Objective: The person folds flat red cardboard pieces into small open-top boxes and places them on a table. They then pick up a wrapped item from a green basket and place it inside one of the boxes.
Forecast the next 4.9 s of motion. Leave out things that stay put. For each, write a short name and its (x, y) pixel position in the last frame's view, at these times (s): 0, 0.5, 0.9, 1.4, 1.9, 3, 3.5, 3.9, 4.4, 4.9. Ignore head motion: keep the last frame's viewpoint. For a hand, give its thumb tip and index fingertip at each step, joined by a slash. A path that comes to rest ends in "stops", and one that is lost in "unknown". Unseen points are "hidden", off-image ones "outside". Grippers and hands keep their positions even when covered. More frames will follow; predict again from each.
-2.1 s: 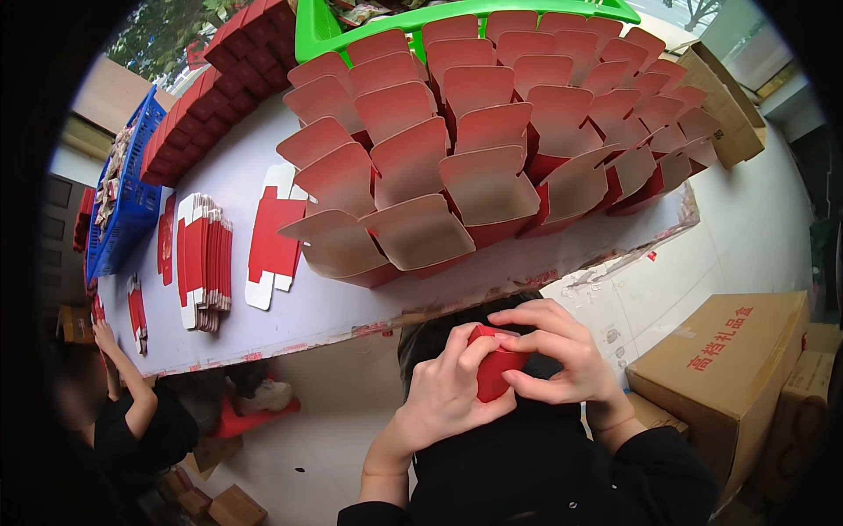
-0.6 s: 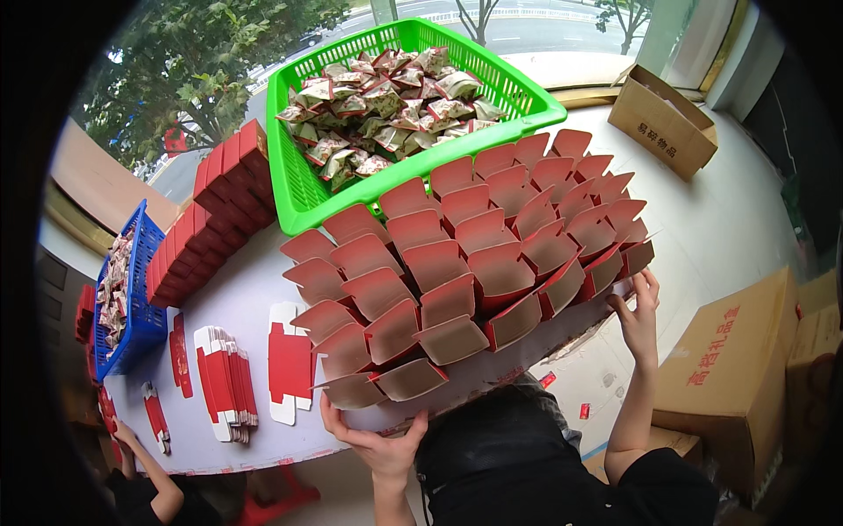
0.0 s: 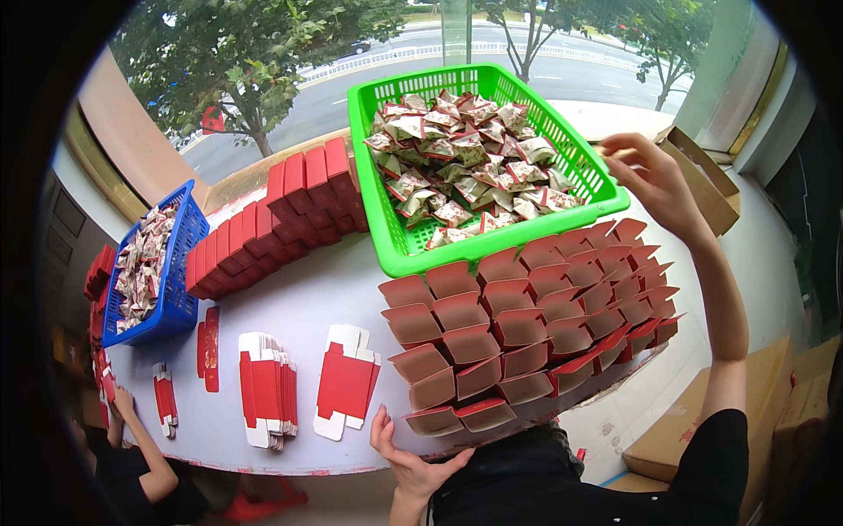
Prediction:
white and red wrapped snack packet: hidden hidden (450, 141) (435, 199) (436, 418) hidden (489, 495) (444, 420) hidden hidden
left hand: (472, 448)/(390, 422) (474, 451)/(383, 422) (473, 444)/(406, 428) (458, 431)/(430, 419) (449, 426)/(415, 415) (450, 419)/(402, 404) (449, 418)/(431, 416) (440, 422)/(425, 429) (443, 426)/(429, 430) (446, 430)/(435, 432)
right hand: (610, 164)/(603, 149) (461, 174)/(463, 131) (465, 165)/(446, 144) (461, 202)/(447, 192) (477, 420)/(457, 411) (454, 476)/(443, 459) (503, 504)/(478, 496) (459, 427)/(446, 417) (464, 456)/(460, 429) (460, 203)/(461, 190)

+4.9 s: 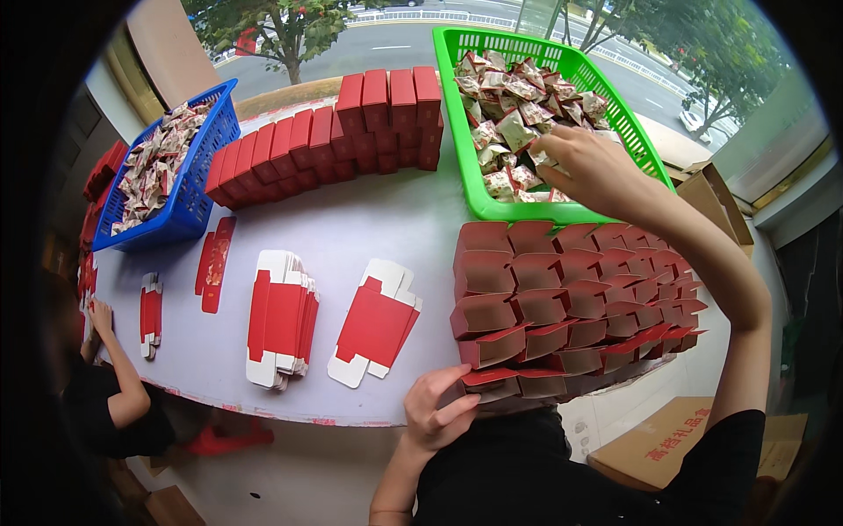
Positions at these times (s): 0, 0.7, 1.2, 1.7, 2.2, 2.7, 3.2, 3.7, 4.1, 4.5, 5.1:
small red cardboard box: (490, 387) (493, 388) (484, 388) (485, 387) (490, 390) (491, 389) (480, 399) (482, 441) (506, 451) (525, 445) (540, 451)
white and red wrapped snack packet: (543, 154) (528, 110) (493, 404) (491, 397) (490, 391) (490, 391) (483, 401) (483, 443) (497, 446) (512, 450) (534, 455)
left hand: (473, 393)/(473, 393) (481, 396)/(481, 395) (476, 390)/(473, 390) (479, 389)/(469, 394) (472, 394)/(474, 395) (472, 396)/(478, 395) (483, 405)/(460, 415) (503, 456)/(474, 448) (516, 451)/(497, 451) (523, 447)/(520, 444) (529, 457)/(492, 438)
right hand: (546, 168)/(547, 156) (534, 126)/(521, 91) (522, 403)/(509, 398) (527, 405)/(501, 385) (527, 377)/(523, 364) (500, 160)/(479, 122) (504, 153)/(498, 124) (532, 457)/(526, 439) (533, 447)/(509, 435) (545, 441)/(552, 382) (560, 439)/(563, 390)

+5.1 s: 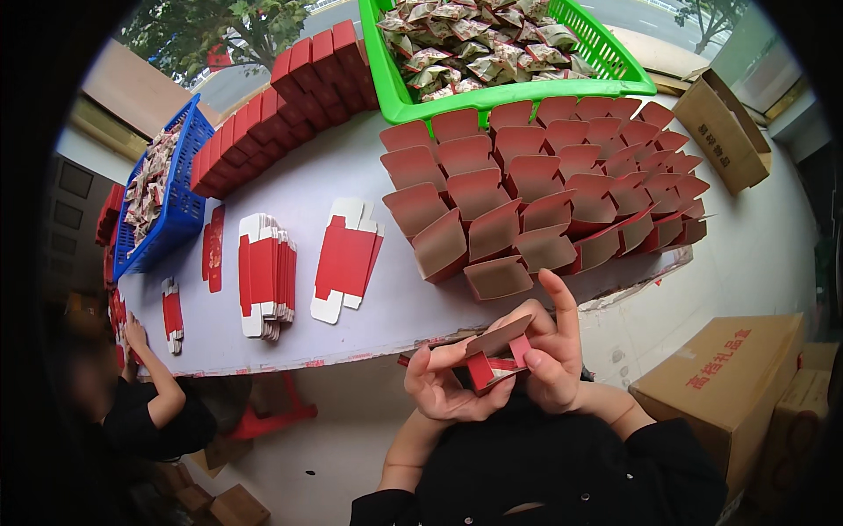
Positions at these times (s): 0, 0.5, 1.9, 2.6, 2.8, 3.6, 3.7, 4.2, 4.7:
small red cardboard box: (495, 364) (493, 364) (491, 366) (441, 364) (429, 353) (321, 179) (321, 178) (314, 185) (314, 185)
left hand: (507, 379)/(441, 351) (510, 374)/(475, 358) (501, 366)/(478, 342) (453, 372)/(425, 348) (432, 382)/(393, 321) (343, 174)/(321, 157) (352, 183)/(338, 168) (417, 322)/(389, 280) (467, 316)/(467, 291)
right hand: (531, 353)/(522, 289) (501, 368)/(491, 342) (498, 355)/(500, 346) (459, 373)/(438, 354) (445, 367)/(434, 337) (580, 360)/(564, 348) (610, 307)/(597, 294) (444, 77)/(411, 76) (428, 76)/(423, 63)

